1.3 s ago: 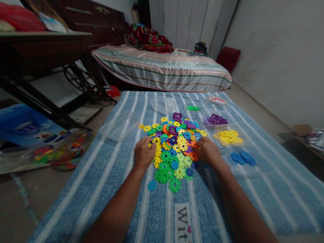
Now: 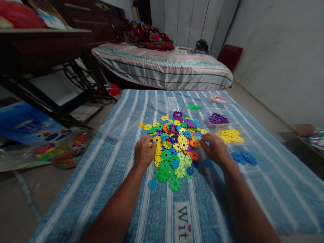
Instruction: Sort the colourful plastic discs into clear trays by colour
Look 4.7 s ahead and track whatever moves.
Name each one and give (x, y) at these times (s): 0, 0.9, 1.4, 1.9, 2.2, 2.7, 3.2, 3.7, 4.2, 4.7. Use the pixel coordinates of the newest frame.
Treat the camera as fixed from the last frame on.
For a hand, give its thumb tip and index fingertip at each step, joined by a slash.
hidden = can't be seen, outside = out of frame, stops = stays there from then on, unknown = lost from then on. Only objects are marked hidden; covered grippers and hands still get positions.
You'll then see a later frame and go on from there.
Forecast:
yellow plastic disc: hidden hidden hidden (185, 145) (185, 146) (184, 144) (224, 131) hidden hidden hidden
right hand: (202, 140)/(202, 144) (209, 150)/(208, 149) (209, 148)/(204, 147) (227, 130)/(223, 130) (190, 144)/(190, 144) (186, 147)/(186, 151) (220, 130)/(218, 126) (178, 154)/(178, 148) (171, 167)/(172, 160) (181, 158)/(184, 161)

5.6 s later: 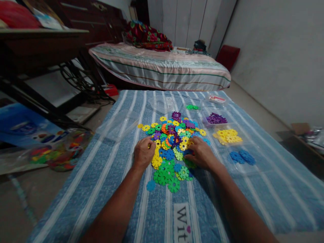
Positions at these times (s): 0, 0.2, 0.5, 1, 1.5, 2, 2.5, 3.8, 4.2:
blue plastic disc: hidden hidden (186, 153) (192, 145) hidden hidden hidden hidden hidden
small light blue plastic disc: (178, 167) (178, 167) (178, 167) (178, 167) (178, 167) (177, 168) (185, 162) (251, 168) (251, 168)
right hand: (186, 157)/(188, 152) (186, 157)/(188, 153) (191, 153)/(186, 153) (195, 147)/(194, 149) (218, 147)/(219, 146) (179, 173)/(178, 167) (190, 161)/(187, 164) (183, 155)/(186, 151) (184, 151)/(184, 152)

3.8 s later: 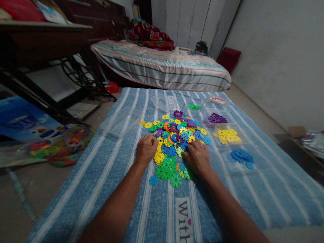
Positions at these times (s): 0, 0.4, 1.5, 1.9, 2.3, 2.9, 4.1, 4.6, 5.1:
blue plastic disc: (172, 152) (172, 152) (172, 152) (172, 152) (171, 153) (186, 146) hidden hidden hidden
blue plastic disc: (165, 150) (165, 150) (165, 150) (165, 150) (165, 150) (165, 150) (164, 152) (185, 150) hidden
right hand: (184, 152)/(187, 149) (185, 149)/(185, 150) (179, 159)/(178, 153) (180, 158)/(183, 160) (169, 158)/(172, 154) (188, 148)/(186, 152) (165, 154)/(164, 152) (186, 149)/(184, 154) (217, 149)/(215, 148)

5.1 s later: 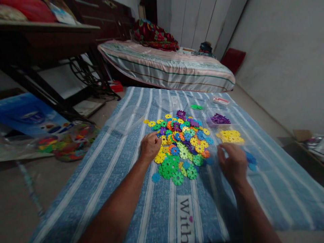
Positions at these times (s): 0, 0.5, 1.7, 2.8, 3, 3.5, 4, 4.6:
right hand: (219, 148)/(218, 148) (172, 155)/(174, 151) (181, 161)/(178, 157) (156, 169)/(156, 156) (163, 166)/(167, 156) (158, 166)/(163, 152) (162, 158)/(166, 152) (174, 153)/(173, 156)

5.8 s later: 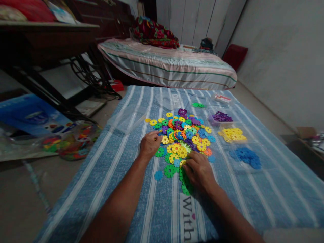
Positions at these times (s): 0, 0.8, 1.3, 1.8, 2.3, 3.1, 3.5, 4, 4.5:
green plastic disc: hidden hidden (184, 186) (186, 188) (190, 181) (194, 132) hidden hidden hidden
green plastic disc: hidden hidden hidden hidden hidden (184, 177) (184, 177) (184, 178) (186, 149)
right hand: (184, 165)/(184, 166) (175, 170)/(174, 168) (187, 177)/(183, 171) (188, 191)/(187, 177) (192, 186)/(191, 188) (193, 132)/(193, 135) (184, 183)/(181, 172) (185, 183)/(182, 171) (187, 148)/(190, 153)

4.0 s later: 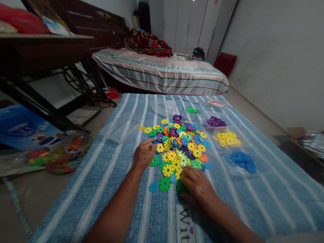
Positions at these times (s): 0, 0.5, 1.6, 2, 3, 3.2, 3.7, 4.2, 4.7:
green plastic disc: (182, 188) (182, 157) hidden hidden hidden hidden hidden hidden hidden
green plastic disc: hidden (196, 184) (196, 184) (196, 184) (196, 184) (197, 184) (197, 177) hidden hidden
right hand: (182, 194)/(178, 181) (184, 156)/(186, 161) (184, 188)/(183, 176) (183, 189)/(184, 191) (199, 180)/(197, 175) (197, 190)/(195, 178) (199, 180)/(197, 184) (199, 111)/(199, 112) (196, 153)/(194, 153)

